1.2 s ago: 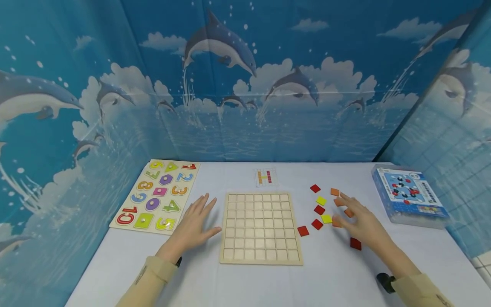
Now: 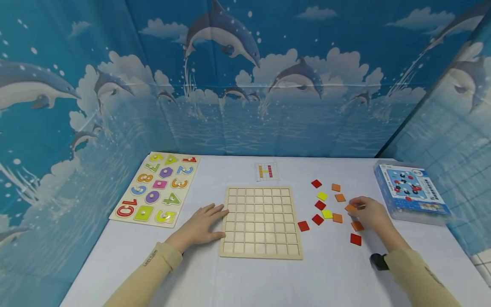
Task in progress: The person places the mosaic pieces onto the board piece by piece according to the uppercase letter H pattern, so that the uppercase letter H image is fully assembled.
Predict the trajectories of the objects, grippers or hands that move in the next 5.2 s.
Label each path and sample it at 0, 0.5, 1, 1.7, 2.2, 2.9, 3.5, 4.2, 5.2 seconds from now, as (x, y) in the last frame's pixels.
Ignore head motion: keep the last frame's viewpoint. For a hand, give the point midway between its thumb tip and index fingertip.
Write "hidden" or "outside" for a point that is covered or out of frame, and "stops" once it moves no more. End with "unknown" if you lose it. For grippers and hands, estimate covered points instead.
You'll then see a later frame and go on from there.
orange square tile: (351, 208) (348, 207) (295, 195) (244, 197) stops
right hand: (357, 210) (355, 209) (301, 192) (251, 196) (248, 197) (270, 191) (334, 202) (368, 215) (361, 220)

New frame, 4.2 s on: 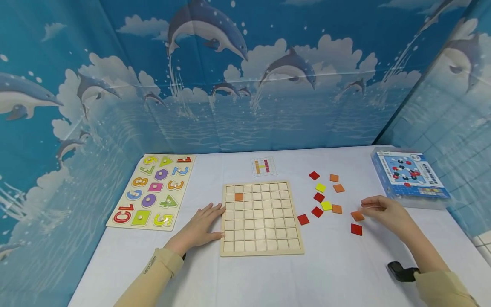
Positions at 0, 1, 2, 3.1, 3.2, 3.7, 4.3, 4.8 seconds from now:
orange square tile: (357, 216) (356, 216) (338, 205) (245, 202) (243, 202) (239, 204) stops
right hand: (366, 206) (360, 211) (340, 205) (251, 199) (249, 199) (246, 204) (247, 204) (271, 198)

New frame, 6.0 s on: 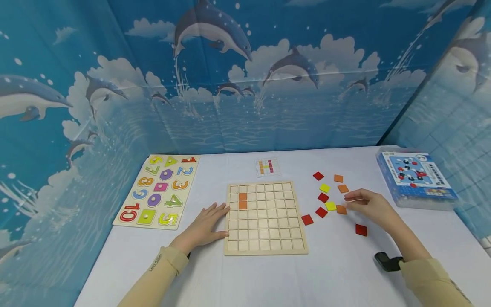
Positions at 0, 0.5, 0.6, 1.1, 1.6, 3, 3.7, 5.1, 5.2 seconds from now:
orange square tile: (341, 209) (341, 209) (341, 210) (343, 210) (345, 210) (246, 210) (243, 214) stops
right hand: (351, 201) (349, 203) (348, 204) (348, 212) (351, 212) (252, 211) (250, 213) (324, 186) (336, 184)

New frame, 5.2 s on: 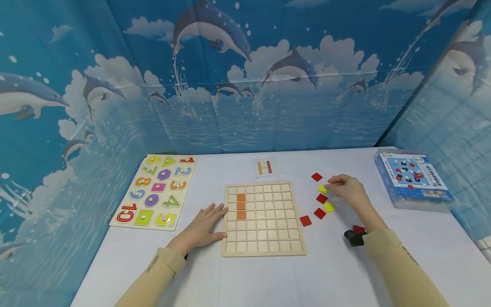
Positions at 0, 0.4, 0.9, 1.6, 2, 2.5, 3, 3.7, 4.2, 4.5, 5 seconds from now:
orange square tile: (341, 190) (341, 190) (341, 190) (340, 190) (340, 191) (338, 189) (297, 198) (249, 220) (243, 223) stops
right hand: (334, 184) (356, 185) (355, 185) (350, 190) (350, 191) (346, 189) (303, 195) (256, 217) (251, 221) stops

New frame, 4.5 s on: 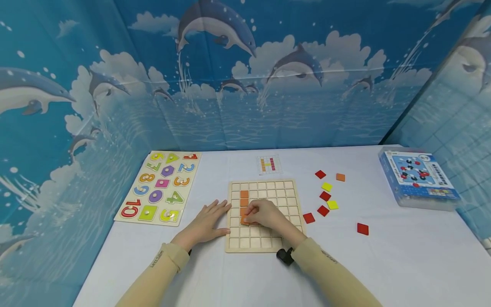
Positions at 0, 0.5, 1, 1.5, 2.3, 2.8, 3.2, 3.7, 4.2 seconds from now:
right hand: (252, 219) (252, 220) (253, 219) (291, 192) (355, 169) (350, 172) (349, 177) (350, 181) (345, 180)

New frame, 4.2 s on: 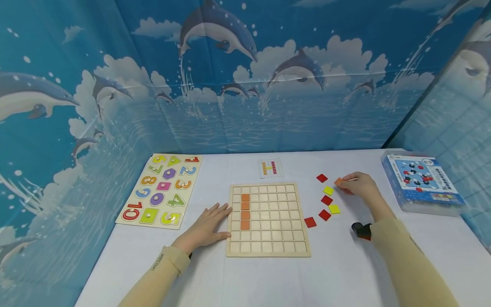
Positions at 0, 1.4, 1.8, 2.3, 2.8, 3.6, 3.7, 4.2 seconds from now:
orange square tile: (339, 182) (247, 233) stops
right hand: (347, 183) (255, 231) (253, 234) (252, 234) (253, 234) (300, 210) (310, 209) (340, 205)

